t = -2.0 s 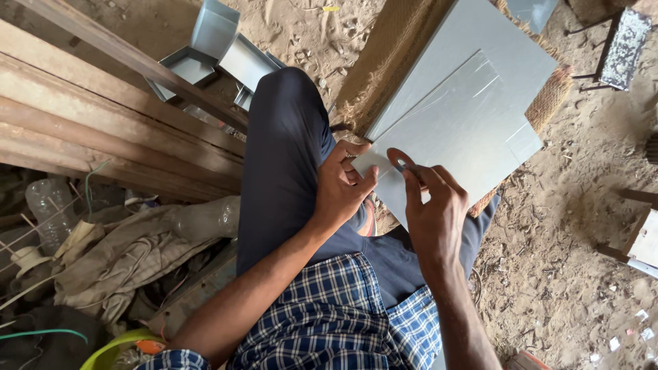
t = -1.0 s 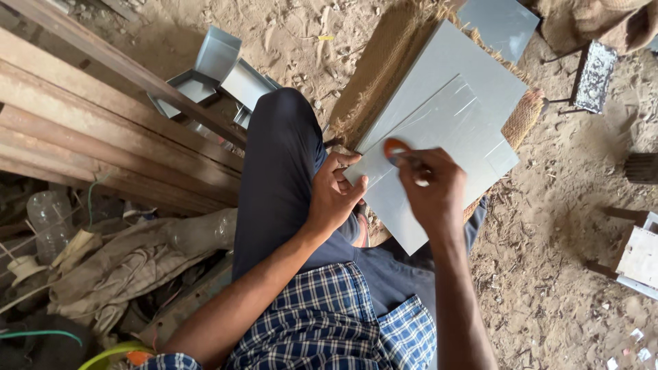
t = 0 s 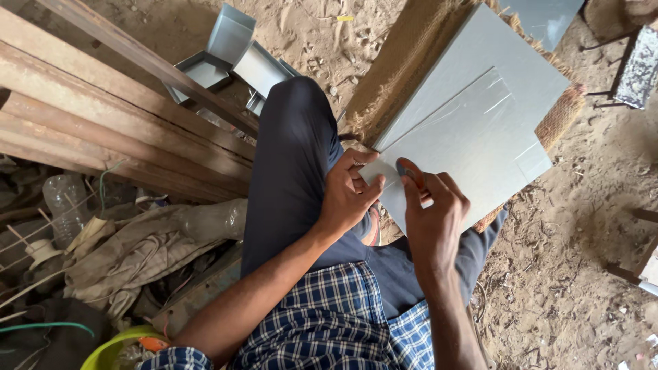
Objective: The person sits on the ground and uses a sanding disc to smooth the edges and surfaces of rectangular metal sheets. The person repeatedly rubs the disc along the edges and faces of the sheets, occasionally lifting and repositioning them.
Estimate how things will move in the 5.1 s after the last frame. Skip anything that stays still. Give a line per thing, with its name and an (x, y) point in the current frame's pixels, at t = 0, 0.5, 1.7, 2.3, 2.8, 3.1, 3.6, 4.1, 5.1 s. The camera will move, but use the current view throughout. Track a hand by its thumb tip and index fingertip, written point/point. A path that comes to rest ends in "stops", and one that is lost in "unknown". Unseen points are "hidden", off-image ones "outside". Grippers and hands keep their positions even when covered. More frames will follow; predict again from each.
rectangular metal sheet: (461, 156) (484, 165) (492, 160) (486, 163) (483, 171) (485, 175) (494, 186) (506, 200) (506, 182)
orange sanding disc: (409, 173) (417, 174) (403, 158) (399, 143) (392, 142) (484, 205) (465, 228) (463, 237) (555, 149)
small square metal piece: (377, 175) (378, 173) (379, 169) (378, 166) (375, 169) (339, 153) (366, 210) (373, 228) (330, 199)
left hand: (381, 180)/(374, 161) (383, 182)/(372, 162) (385, 179)/(378, 158) (388, 176)/(384, 155) (388, 178)/(383, 157) (340, 157)/(343, 155) (363, 214)/(376, 207) (367, 226)/(373, 218) (326, 196)/(330, 192)
right hand: (404, 177)/(407, 169) (418, 185)/(419, 173) (406, 174)/(407, 163) (402, 157)/(400, 145) (401, 154)/(401, 147) (479, 206)/(488, 193) (468, 232)/(482, 217) (460, 240)/(479, 229) (557, 150)/(553, 166)

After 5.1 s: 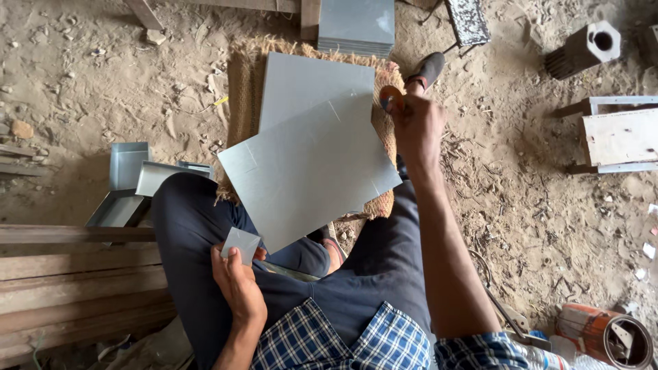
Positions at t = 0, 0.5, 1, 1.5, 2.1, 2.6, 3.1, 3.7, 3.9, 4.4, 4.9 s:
orange sanding disc: (391, 100) (421, 191) (436, 206) (412, 177) stops
small square metal piece: (241, 247) (241, 235) (251, 223) (261, 212) (279, 214) (276, 214) (272, 219) (278, 218) (277, 220) (269, 225) (268, 214)
left hand: (232, 247)/(241, 241) (232, 236)/(242, 232) (245, 232)/(253, 227) (265, 225)/(250, 217) (272, 222)/(264, 218) (265, 221)/(250, 214) (281, 218)/(259, 218) (267, 220)/(258, 221) (269, 223)/(260, 223) (266, 234)/(252, 213) (267, 221)/(258, 218)
right hand: (392, 100)/(400, 112) (418, 190)/(429, 206) (434, 205)/(433, 208) (406, 176)/(417, 193) (404, 176)/(411, 187) (403, 175)/(414, 190) stops

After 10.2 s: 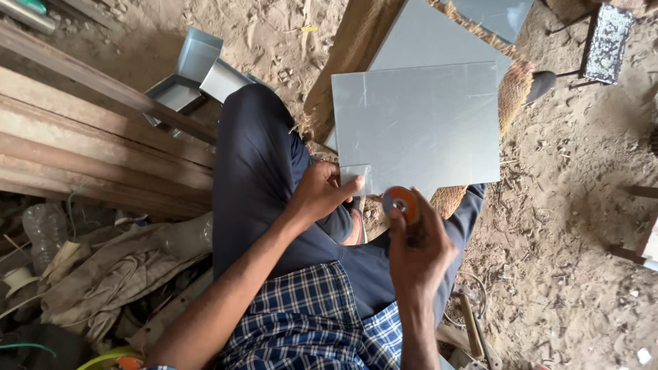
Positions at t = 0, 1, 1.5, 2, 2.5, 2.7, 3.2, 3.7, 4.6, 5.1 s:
rectangular metal sheet: (416, 127) (420, 127) (421, 131) (417, 130) (417, 130) (421, 129) (417, 135) (425, 140) (428, 141) (423, 140)
orange sanding disc: (400, 206) (383, 174) (386, 170) (384, 174) (385, 179) (386, 184) (383, 180) (390, 183) (393, 199) (387, 197)
small square metal piece: (356, 179) (363, 181) (364, 183) (362, 183) (361, 182) (364, 180) (361, 187) (366, 189) stops
left hand: (360, 181)/(355, 189) (368, 183)/(363, 197) (369, 185)/(359, 201) (368, 185)/(363, 199) (365, 184)/(367, 196) (367, 184)/(365, 198) (366, 189)/(370, 198) (372, 190)/(375, 200) (373, 193)/(370, 208) (371, 192)/(369, 206)
right hand: (402, 214)/(416, 198) (380, 175)/(388, 170) (383, 171)/(389, 165) (378, 175)/(387, 169) (381, 182)/(389, 174) (383, 185)/(389, 178) (379, 180)/(385, 173) (386, 185)/(392, 180) (390, 197)/(396, 193) (386, 197)/(392, 191)

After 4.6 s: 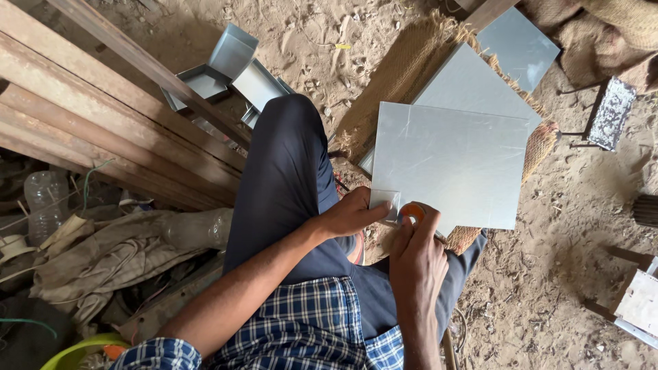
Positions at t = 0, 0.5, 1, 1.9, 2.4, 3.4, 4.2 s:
rectangular metal sheet: (448, 166) (444, 164) (445, 159) (447, 154) (432, 197) stops
orange sanding disc: (412, 217) (408, 215) (410, 208) (441, 200) (425, 220) (384, 162) (374, 150)
small square metal piece: (385, 205) (382, 203) (381, 199) (377, 186) (364, 174) stops
left hand: (387, 208)/(381, 221) (386, 206)/(381, 219) (385, 202)/(383, 213) (381, 186)/(381, 187) (369, 177)/(358, 162) (371, 179)/(372, 182) (374, 179)/(376, 180)
right hand: (410, 215)/(415, 212) (408, 215)/(412, 209) (405, 207)/(415, 202) (449, 200)/(454, 197) (425, 225)/(425, 222) (388, 176)/(390, 171) (382, 168)/(382, 162)

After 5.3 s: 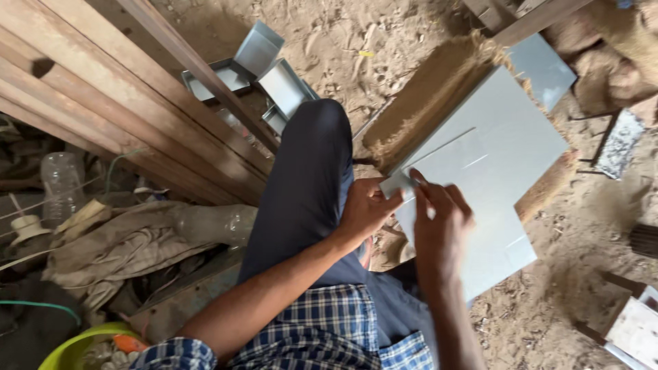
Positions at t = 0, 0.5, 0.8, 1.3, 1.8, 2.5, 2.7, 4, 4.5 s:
rectangular metal sheet: (465, 216) (461, 222) (457, 221) (477, 225) (477, 225) (442, 243) (525, 284) outside outside
orange sanding disc: (418, 180) (421, 193) (430, 177) (499, 302) (428, 267) (365, 179) (346, 191) hidden hidden
small square metal piece: (397, 187) (394, 194) (389, 195) (378, 199) (411, 251) hidden hidden hidden hidden
left hand: (404, 196)/(405, 194) (397, 199)/(400, 199) (392, 198)/(391, 201) (375, 215)/(376, 194) (425, 256)/(421, 252) (358, 168)/(364, 170) (343, 170)/(347, 186) (388, 242)/(374, 239) (391, 242)/(377, 241)
right hand: (420, 191)/(420, 180) (416, 199)/(417, 193) (432, 191)/(438, 183) (505, 317)/(510, 307) (455, 284)/(504, 265) (481, 272)/(464, 259) (481, 273)/(466, 262) outside outside

